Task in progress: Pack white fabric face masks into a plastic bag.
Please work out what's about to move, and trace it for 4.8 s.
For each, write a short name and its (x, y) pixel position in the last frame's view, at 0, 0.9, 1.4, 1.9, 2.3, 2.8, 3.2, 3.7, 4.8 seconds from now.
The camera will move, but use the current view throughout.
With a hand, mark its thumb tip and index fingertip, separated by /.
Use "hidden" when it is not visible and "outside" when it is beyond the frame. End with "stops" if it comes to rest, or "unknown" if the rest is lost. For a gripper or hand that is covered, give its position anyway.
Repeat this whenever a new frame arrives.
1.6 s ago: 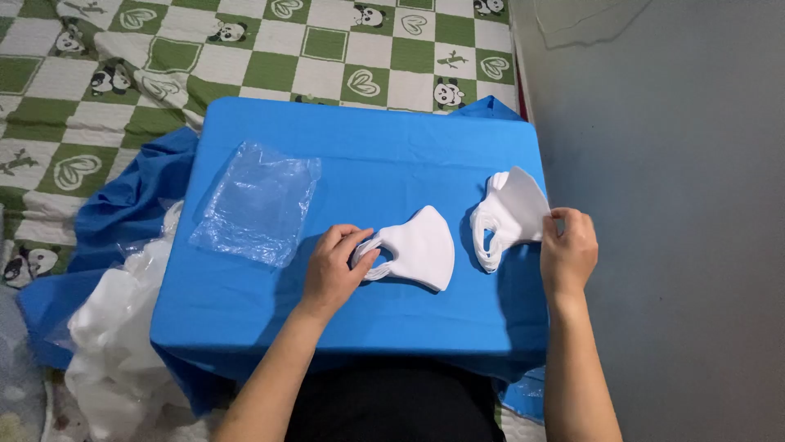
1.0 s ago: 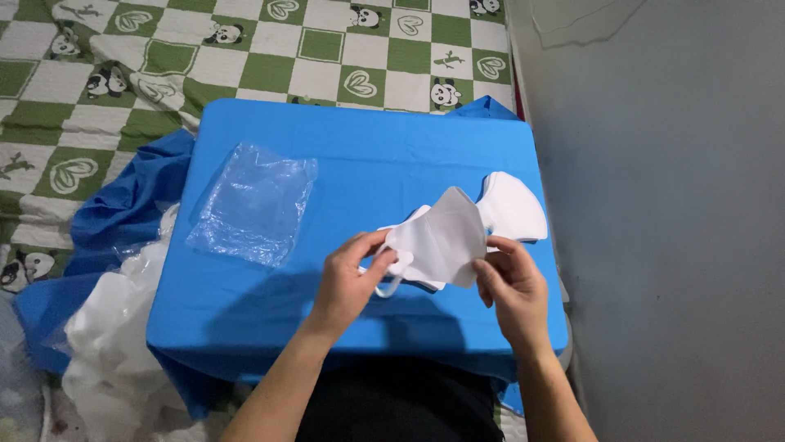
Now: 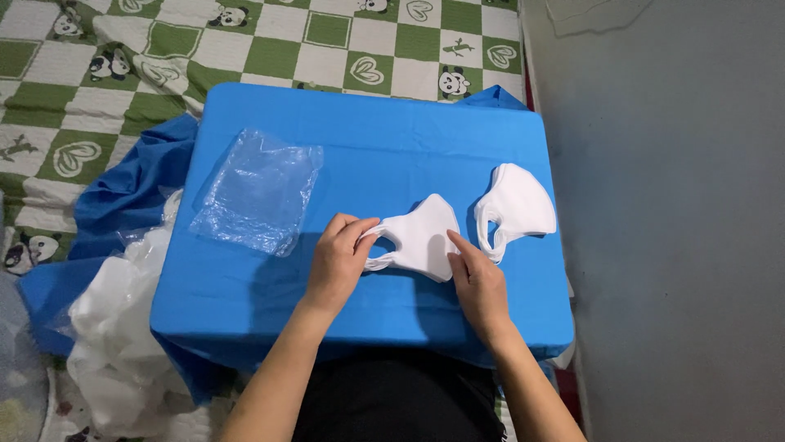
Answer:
white fabric face mask: (518, 203) (518, 203) (515, 201) (512, 196) (444, 231) (423, 236) stops
left hand: (375, 239)/(377, 221) (383, 243)/(375, 222) (380, 241)/(372, 224) (392, 237)/(375, 206) (396, 244)/(395, 213) (377, 241)/(381, 220) (376, 234)/(379, 217) (366, 243)/(377, 224) (381, 239)/(374, 220)
right hand: (454, 255)/(450, 226) (514, 224)/(521, 202) (529, 216)/(554, 201) (544, 209)/(548, 203) (477, 255)/(490, 217) (457, 259)/(459, 226) (451, 256)/(449, 228) (448, 257)/(445, 235) (534, 212)/(553, 202)

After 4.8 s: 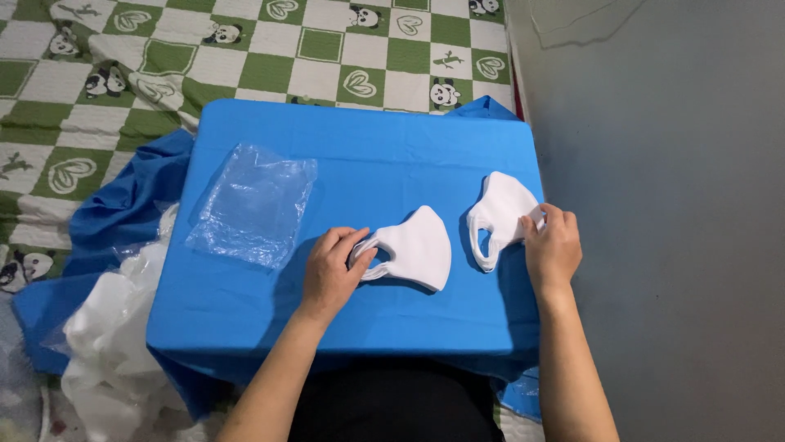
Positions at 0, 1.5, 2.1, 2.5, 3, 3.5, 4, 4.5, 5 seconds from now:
white fabric face mask: (507, 210) (414, 245) (413, 246) (415, 246) (415, 246) (415, 246) hidden hidden hidden
white fabric face mask: hidden (506, 210) (506, 210) (504, 210) (505, 206) (495, 207) (428, 247) (413, 245) (413, 245)
right hand: (525, 220)/(543, 210) (449, 262)/(446, 234) (447, 267)/(438, 243) (517, 226)/(546, 198) (509, 226)/(542, 198) (528, 214)/(534, 215) (465, 265)/(477, 231) (444, 262)/(440, 231) (443, 262)/(434, 242)

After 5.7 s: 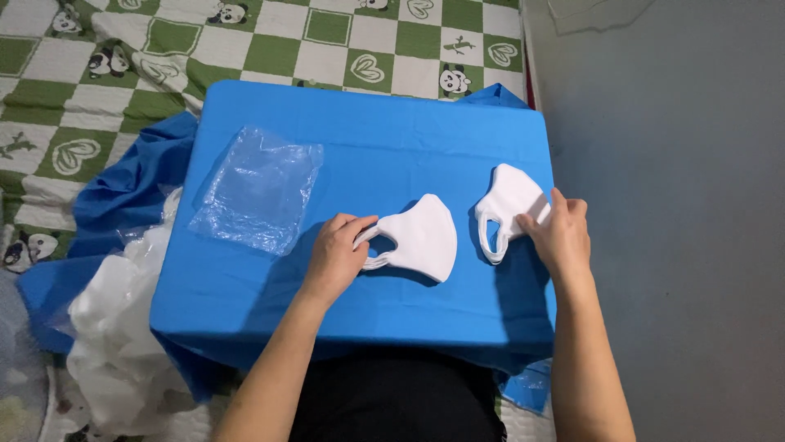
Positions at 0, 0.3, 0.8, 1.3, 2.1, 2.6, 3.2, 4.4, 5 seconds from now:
white fabric face mask: (513, 200) (511, 201) (497, 205) (421, 233) (420, 236) (420, 236) (420, 236) hidden hidden
white fabric face mask: hidden hidden hidden (515, 202) (515, 202) (511, 203) (515, 202) (427, 231) (418, 236)
left hand: (362, 243)/(375, 219) (380, 246)/(375, 214) (417, 237)/(395, 183) (371, 228)/(376, 214) (376, 235)/(365, 207) (367, 225)/(360, 208) (366, 225)/(360, 207) (375, 233)/(379, 215) (368, 245)/(372, 219)
right hand: (521, 217)/(554, 192) (531, 215)/(550, 202) (537, 220)/(543, 203) (453, 251)/(457, 220) (474, 235)/(473, 215) (525, 216)/(548, 204) (544, 212)/(550, 198) (464, 245)/(462, 218) (448, 251)/(438, 233)

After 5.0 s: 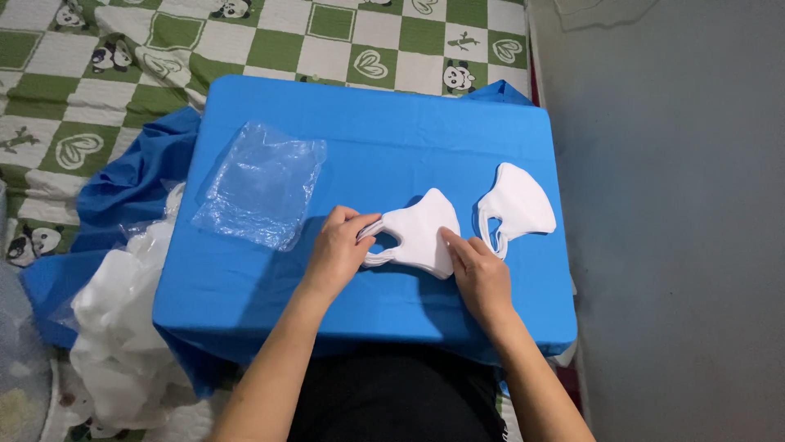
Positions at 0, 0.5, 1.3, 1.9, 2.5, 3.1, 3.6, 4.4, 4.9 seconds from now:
white fabric face mask: (518, 201) (515, 200) (516, 198) (523, 202) (450, 225) (422, 231) stops
left hand: (372, 242)/(377, 216) (384, 231)/(372, 207) (374, 226)/(368, 210) (374, 227)/(366, 207) (392, 231)/(398, 209) (376, 226)/(380, 210) (371, 238)/(379, 218) (374, 225)/(367, 206) (370, 224)/(364, 204)
right hand: (452, 248)/(442, 230) (531, 212)/(555, 186) (541, 210)/(551, 192) (553, 211)/(560, 211) (488, 246)/(498, 216) (454, 246)/(451, 218) (452, 249)/(445, 230) (530, 216)/(557, 206) (547, 209)/(554, 211)

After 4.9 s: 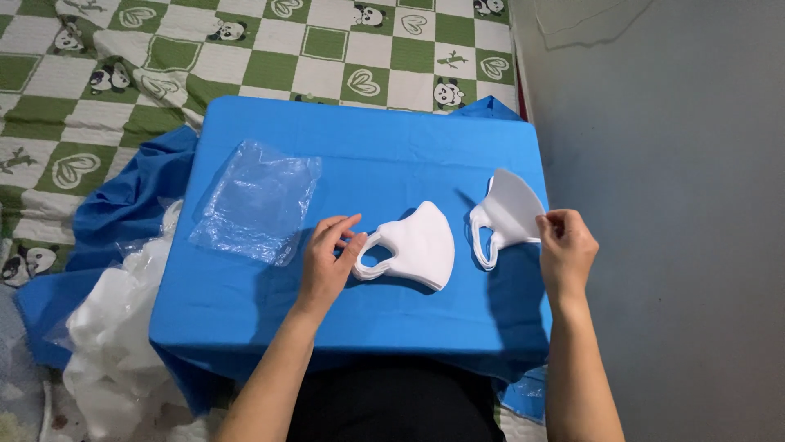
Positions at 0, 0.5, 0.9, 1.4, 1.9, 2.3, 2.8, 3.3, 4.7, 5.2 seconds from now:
white fabric face mask: (512, 209) (452, 219) (421, 240) (418, 242) (420, 243) (420, 243) (420, 243) (420, 243) hidden hidden
white fabric face mask: hidden (512, 211) (512, 211) (512, 211) (512, 211) (506, 210) (505, 212) (501, 220) (419, 242) (420, 245)
left hand: (366, 235)/(360, 216) (410, 242)/(401, 213) (375, 239)/(379, 219) (372, 251)/(377, 225) (380, 247)/(373, 216) (378, 243)/(370, 219) (378, 244)/(370, 220) (412, 248)/(402, 207) (376, 248)/(379, 225) (384, 244)/(375, 220)
right hand: (539, 218)/(546, 220) (488, 249)/(506, 212) (452, 264)/(455, 234) (447, 265)/(444, 240) (490, 241)/(494, 217) (514, 226)/(544, 210) (529, 223)/(539, 211) (534, 233)/(539, 222) (448, 266)/(442, 243) (511, 229)/(534, 204)

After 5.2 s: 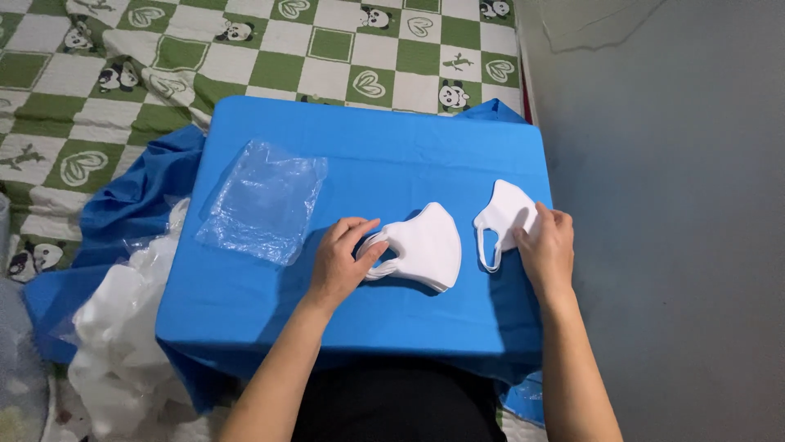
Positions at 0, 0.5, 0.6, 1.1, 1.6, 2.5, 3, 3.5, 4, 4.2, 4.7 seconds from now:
white fabric face mask: (509, 214) (510, 215) (510, 215) (511, 219) (518, 221) (427, 242) stops
left hand: (388, 246)/(380, 222) (388, 249)/(380, 225) (389, 250)/(379, 225) (390, 250)/(379, 222) (383, 244)/(372, 214) (379, 238)/(381, 220) (375, 252)/(375, 226) (380, 245)/(368, 214) (367, 236)/(359, 214) stops
right hand: (515, 232)/(538, 207) (510, 231)/(541, 209) (510, 229)/(542, 208) (538, 223)/(545, 215) (549, 228)/(555, 227) (464, 253)/(463, 227) (449, 256)/(440, 243) (500, 236)/(502, 212) (521, 233)/(549, 211) (519, 234)/(545, 214) (546, 227)/(554, 213)

